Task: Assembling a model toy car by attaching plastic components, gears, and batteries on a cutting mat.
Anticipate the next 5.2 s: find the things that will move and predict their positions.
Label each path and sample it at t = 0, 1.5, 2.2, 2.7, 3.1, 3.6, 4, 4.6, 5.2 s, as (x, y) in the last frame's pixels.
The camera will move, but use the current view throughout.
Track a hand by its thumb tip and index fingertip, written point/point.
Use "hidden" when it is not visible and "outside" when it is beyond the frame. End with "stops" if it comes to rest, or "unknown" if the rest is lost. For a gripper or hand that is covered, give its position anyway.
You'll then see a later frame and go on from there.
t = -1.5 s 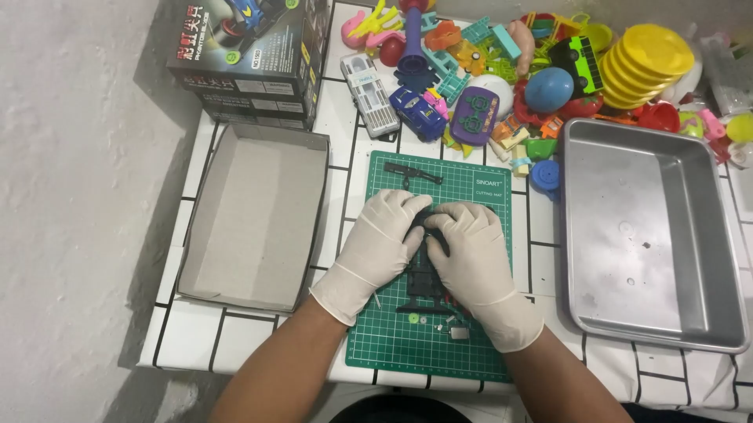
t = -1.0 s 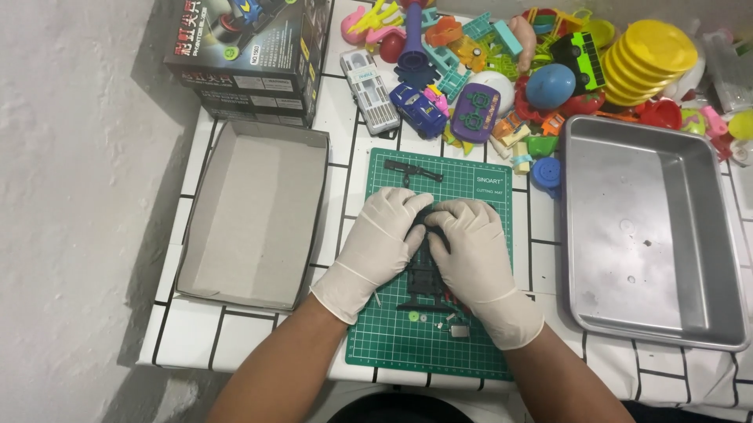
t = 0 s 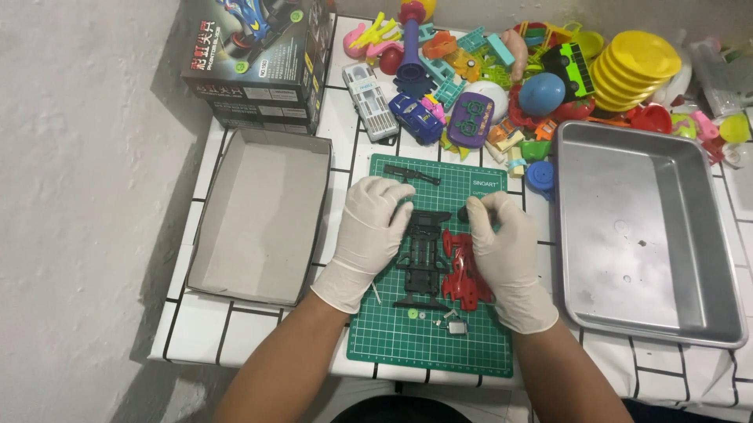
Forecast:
black plastic bumper piece: (401, 172) (401, 172) (401, 172) (443, 200) (446, 214) (442, 215) (463, 200) (429, 218) (425, 218)
left hand: (409, 202)/(414, 194) (396, 192)/(397, 189) (395, 171)/(395, 166) (433, 198)/(439, 194) (449, 211)/(453, 202) (449, 209)/(449, 197) (427, 197)/(431, 185) (423, 222)/(423, 211) (411, 225)/(411, 217)
right hand: (472, 202)/(471, 211) (463, 207)/(455, 201) (465, 209)/(459, 201) (444, 218)/(454, 188) (446, 215)/(460, 195) (443, 217)/(451, 201) (460, 207)/(464, 192) (439, 228)/(437, 215) (439, 227)/(436, 214)

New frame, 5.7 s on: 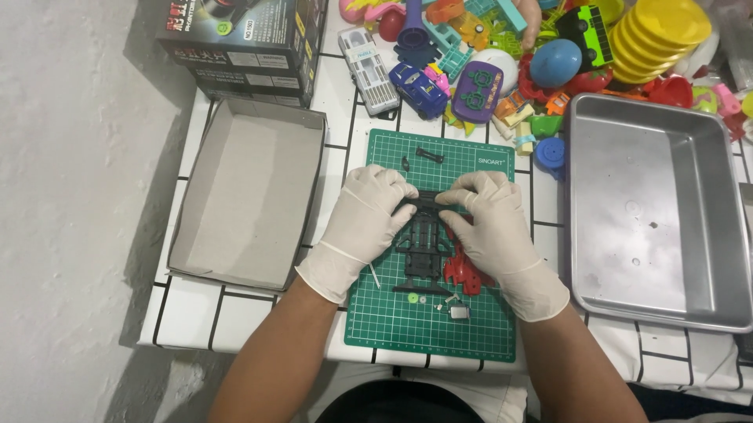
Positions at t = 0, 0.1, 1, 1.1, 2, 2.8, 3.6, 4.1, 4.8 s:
black toy car chassis: (425, 242) (425, 242) (428, 241) (428, 241) (430, 242) (423, 233) (436, 209) (442, 210) (432, 210)
black plastic bumper piece: (427, 200) (427, 199) (427, 199) (427, 199) (428, 199) (426, 189) (443, 173) (452, 188) (445, 179)
left hand: (412, 209)/(411, 199) (412, 210)/(412, 200) (413, 210)/(413, 201) (414, 210)/(412, 201) (414, 212)/(412, 205) (417, 203)/(407, 203) (428, 191)/(423, 181) (433, 198)/(436, 183) (417, 191)/(418, 180)
right hand: (444, 212)/(443, 205) (444, 213)/(443, 206) (444, 212)/(441, 205) (444, 211)/(439, 204) (442, 212)/(437, 205) (444, 206)/(441, 197) (458, 198)/(475, 176) (461, 204)/(469, 187) (452, 205)/(459, 189)

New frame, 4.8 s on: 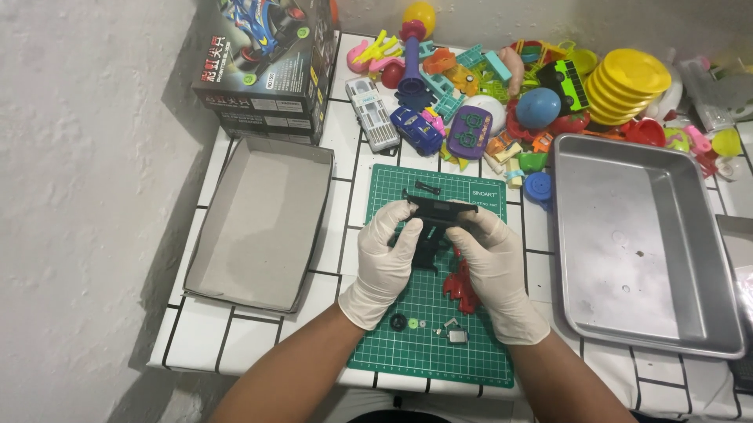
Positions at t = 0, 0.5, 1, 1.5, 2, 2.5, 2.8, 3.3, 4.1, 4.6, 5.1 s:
black toy car chassis: (429, 236) (429, 238) (426, 238) (430, 238) (435, 243) (436, 238) (433, 238) (428, 243) (429, 252) (419, 256) (425, 257)
black plastic bumper piece: (441, 208) (441, 212) (438, 210) (441, 207) (444, 196) (450, 195) (446, 193) (439, 198) (440, 206) (423, 216) (424, 219)
left hand: (415, 218)/(417, 208) (418, 218)/(415, 211) (422, 214)/(419, 209) (425, 217)/(418, 210) (432, 217)/(429, 203) (425, 211)/(428, 198) (429, 212)/(429, 200) (430, 216)/(427, 202) (433, 219)/(429, 209) (373, 189)/(380, 179) (384, 191)/(390, 184)
right hand: (448, 232)/(454, 217) (450, 232)/(456, 221) (443, 233)/(450, 222) (449, 228)/(456, 219) (453, 224)/(458, 211) (456, 220)/(465, 206) (449, 222)/(502, 169) (439, 233)/(456, 183) (444, 228)/(445, 197) (432, 235)/(427, 211) (433, 236)/(428, 213)

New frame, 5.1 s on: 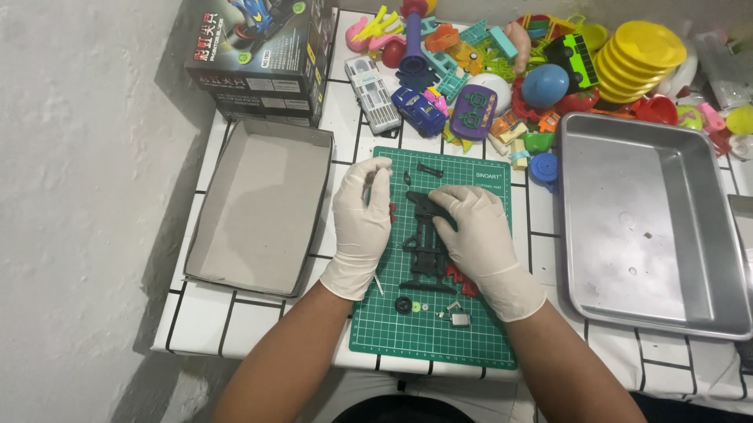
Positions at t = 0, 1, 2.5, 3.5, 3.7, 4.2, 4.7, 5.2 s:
left hand: (385, 172)/(391, 165) (408, 189)/(414, 185) (388, 311)/(366, 264) (382, 300)/(365, 260) (382, 300)/(363, 261) (379, 303)/(369, 277) (390, 309)/(397, 275) (420, 327)/(415, 283)
right hand: (436, 219)/(430, 196) (452, 214)/(449, 213) (473, 282)/(461, 277) (474, 283)/(461, 278) (474, 283)/(462, 279) (474, 285)/(461, 278) (467, 297)/(456, 290) (471, 309)/(466, 304)

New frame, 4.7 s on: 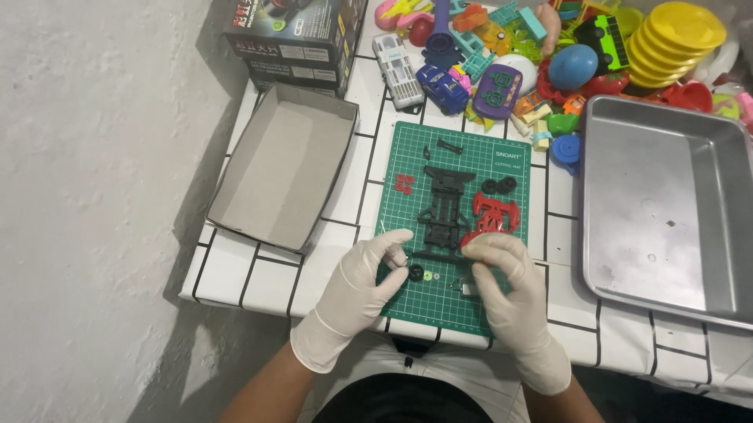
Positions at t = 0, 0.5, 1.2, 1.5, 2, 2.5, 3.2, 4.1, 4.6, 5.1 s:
black toy car chassis: (444, 213) (444, 213) (444, 213) (444, 213) (444, 213) (444, 213) (444, 213) (450, 211) (446, 193) (442, 189)
black plastic bumper piece: (449, 175) (449, 175) (449, 175) (449, 175) (449, 175) (449, 175) hidden (454, 172) (455, 149) (444, 134)
small black wheel: (415, 273) (415, 273) (427, 272) (437, 286) (439, 291) (443, 297) (472, 187) (505, 187) (524, 187) (503, 191)
thin metal axle rod: hidden hidden hidden (452, 290) (452, 296) hidden hidden hidden (505, 152) (477, 168)
left hand: (401, 269)/(410, 236) (430, 288)/(427, 245) (423, 273)/(443, 259) (432, 284)/(448, 268) (439, 297)/(449, 279) (445, 306)/(454, 287) (470, 187)/(474, 170) (445, 202)/(437, 170) (433, 176)/(429, 143) (427, 166)/(423, 139)
right hand: (477, 261)/(466, 252) (480, 270)/(476, 264) (479, 292)/(471, 288) (462, 296)/(458, 290) (460, 303)/(457, 298) (459, 303)/(454, 305) (464, 201)/(479, 171) (486, 190)/(493, 163) (513, 182)/(509, 160) (496, 193)/(493, 174)

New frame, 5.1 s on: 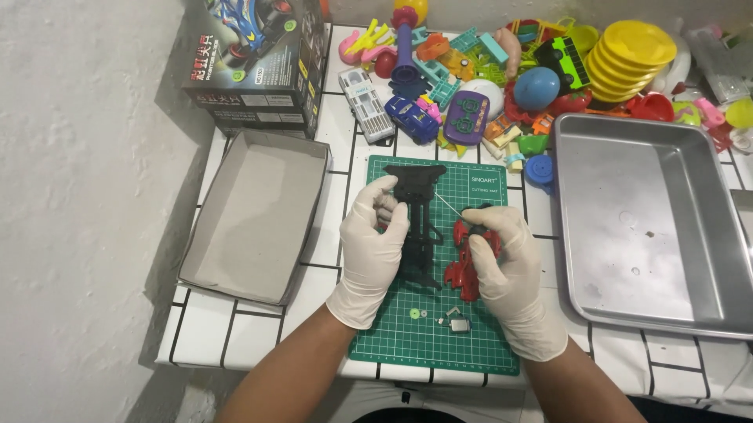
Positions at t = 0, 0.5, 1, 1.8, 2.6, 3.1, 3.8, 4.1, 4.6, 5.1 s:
black toy car chassis: (418, 229) (421, 233) (431, 238) (432, 241) (436, 241) (442, 241) (581, 208) (565, 212) (492, 235) (467, 238)
black plastic bumper piece: (415, 173) (426, 180) (439, 185) (444, 189) (447, 189) (450, 191) (607, 157) (590, 160) (498, 176) (474, 189)
small black wheel: (479, 229) (491, 224) (488, 211) (473, 213) (473, 212) (474, 214) (613, 188) (597, 190) (522, 197) (498, 205)
small black wheel: (468, 215) (468, 215) (468, 215) hidden hidden hidden (469, 213) (470, 212) (426, 193) (434, 202)
thin metal axle rod: (451, 207) (460, 209) (468, 206) hidden hidden hidden hidden hidden hidden hidden
left hand: (401, 206)/(394, 180) (407, 212)/(401, 186) (429, 222)/(415, 196) (435, 228)/(422, 200) (438, 229)/(427, 200) (441, 231)/(430, 202) (473, 220)/(474, 201) (470, 219)/(472, 211) (433, 204)/(430, 180) (427, 206)/(434, 193)
right hand: (473, 231)/(467, 212) (491, 223)/(476, 202) (481, 214)/(484, 194) (476, 218)/(477, 200) (478, 215)/(474, 203) (473, 219)/(474, 213) (589, 187)/(613, 186) (574, 189)/(599, 187) (501, 209)/(524, 197) (485, 218)/(499, 205)

